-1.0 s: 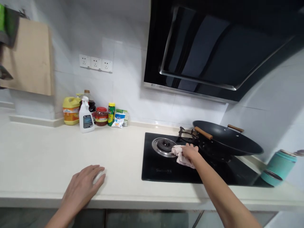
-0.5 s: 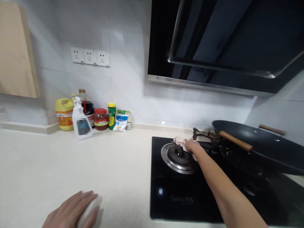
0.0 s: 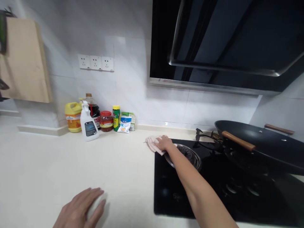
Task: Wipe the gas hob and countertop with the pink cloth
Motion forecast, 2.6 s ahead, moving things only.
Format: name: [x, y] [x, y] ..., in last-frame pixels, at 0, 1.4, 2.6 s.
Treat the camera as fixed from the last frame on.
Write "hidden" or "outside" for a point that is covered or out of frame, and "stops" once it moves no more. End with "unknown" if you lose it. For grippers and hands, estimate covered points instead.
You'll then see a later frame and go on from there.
pink cloth: [154, 145] hidden [171, 225]

